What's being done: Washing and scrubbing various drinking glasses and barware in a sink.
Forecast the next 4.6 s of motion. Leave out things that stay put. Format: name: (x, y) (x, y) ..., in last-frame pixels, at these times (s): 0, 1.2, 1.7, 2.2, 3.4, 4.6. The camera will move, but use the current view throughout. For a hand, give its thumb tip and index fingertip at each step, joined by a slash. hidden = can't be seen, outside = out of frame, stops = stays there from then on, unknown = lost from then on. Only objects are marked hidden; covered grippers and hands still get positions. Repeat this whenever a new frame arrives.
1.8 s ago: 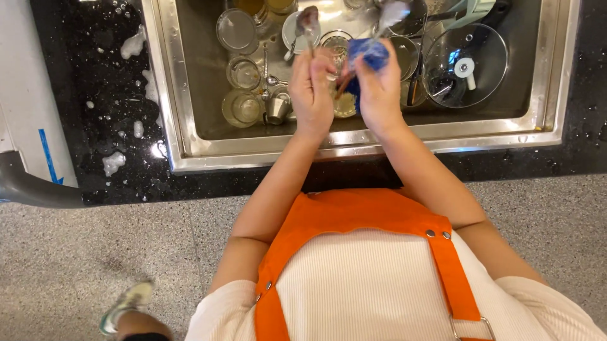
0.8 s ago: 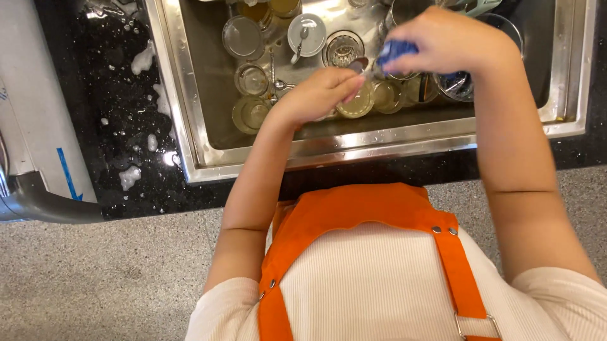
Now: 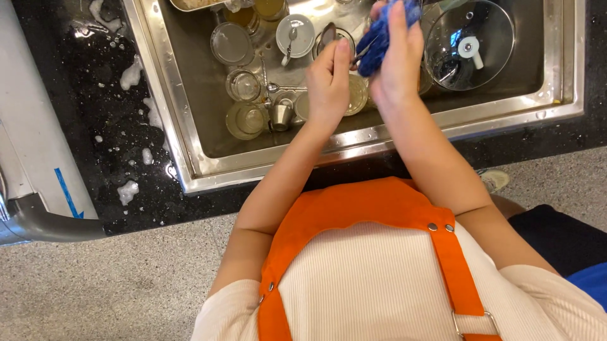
small metal spoon: (328, 40) (300, 5) (317, 2) outside outside outside
left hand: (343, 44)/(351, 59) outside outside outside outside outside

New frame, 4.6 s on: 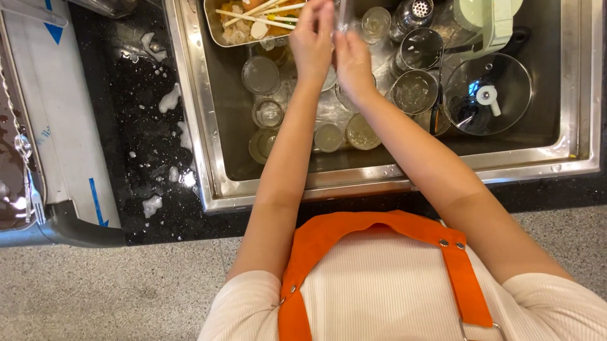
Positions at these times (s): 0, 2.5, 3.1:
small metal spoon: (336, 33) (338, 44) (362, 25)
left hand: (327, 9)/(327, 0) (302, 12)/(344, 32) (364, 39)/(364, 36)

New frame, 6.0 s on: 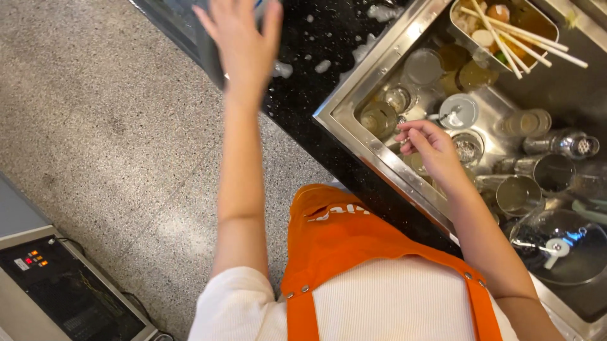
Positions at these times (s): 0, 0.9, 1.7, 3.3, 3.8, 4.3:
clear textured drinking glass: (421, 161) (421, 161) (413, 186) (504, 148) (490, 138) (495, 131)
left hand: (287, 17)/outside (429, 164)/(437, 150) (397, 190)/(445, 184) (506, 118)/(505, 128) (491, 109)/(524, 121) (503, 106)/(527, 116)
right hand: (412, 131)/(401, 127) (477, 177)/(469, 167) (499, 194)/(493, 184) (514, 158)/(558, 155) unknown

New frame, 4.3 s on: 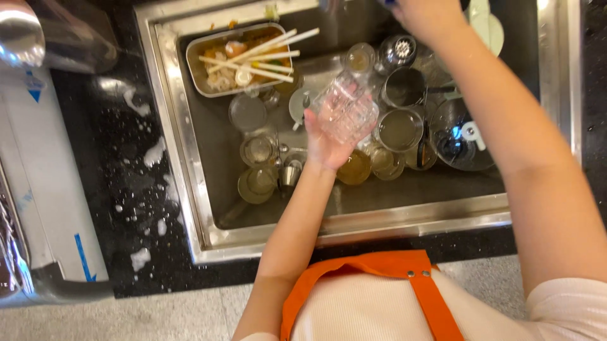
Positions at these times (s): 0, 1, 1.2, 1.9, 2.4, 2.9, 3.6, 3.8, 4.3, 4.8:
blue sponge: (387, 3) outside outside (381, 108) (380, 108) (373, 140) (368, 121) (368, 134) (344, 138) (328, 151)
clear textured drinking glass: (345, 107) (357, 117) (356, 118) (369, 103) (374, 111) (371, 110) (358, 107) (361, 138) (340, 116) (334, 123)
left hand: (305, 116)/(345, 84) (316, 119)/(352, 92) (317, 119)/(353, 89) (339, 96)/(370, 89) (381, 124)/(354, 90) (362, 88)/(357, 81) (358, 120)/(340, 87) (369, 170)/(348, 144) (327, 108)/(323, 90) (303, 111)/(317, 94)
right hand: (391, 7)/outside outside outside (383, 129)/(376, 98) (389, 83)/(369, 92) (358, 152)/(354, 125) (360, 132)/(350, 125) (365, 136)/(348, 137) (331, 153)/(334, 119) (331, 177)/(324, 133)

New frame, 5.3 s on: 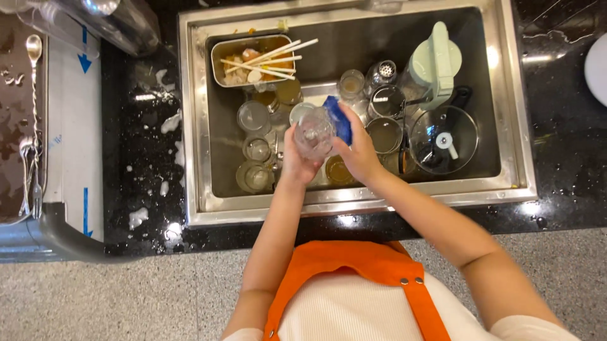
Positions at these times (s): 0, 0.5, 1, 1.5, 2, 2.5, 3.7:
blue sponge: (338, 119) (348, 147) (339, 112) (359, 122) (349, 114) (361, 132) (382, 127)
clear textured drinking glass: (315, 133) (337, 137) (334, 144) (328, 127) (334, 140) (329, 128) (353, 122)
left hand: (293, 122)/(314, 120) (334, 157)/(320, 122) (325, 136)/(319, 116) (321, 129)/(309, 114) (329, 142)/(328, 120) (321, 143)/(312, 117) (339, 131)/(338, 118)
right hand: (330, 138)/(335, 104) (331, 142)/(330, 141) (335, 154)/(344, 110) (339, 147)/(349, 119) (356, 142)/(350, 117) (347, 144)/(355, 130) (365, 141)/(386, 113)

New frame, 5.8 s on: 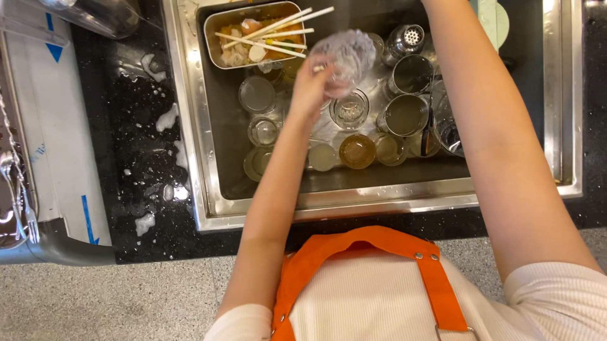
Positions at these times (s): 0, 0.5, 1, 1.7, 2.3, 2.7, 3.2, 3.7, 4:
clear textured drinking glass: (343, 62) (346, 39) (339, 61) (349, 77) (351, 82) (339, 78) (335, 87) (342, 86) (328, 89)
left hand: (333, 67)/(334, 57) (336, 36)/(338, 32) (317, 44)/(324, 42) (362, 59)/(347, 49) (362, 42)/(342, 53) (301, 44)/(308, 64) (326, 57)/(346, 51) (314, 70)/(317, 66) (310, 76)/(327, 70)

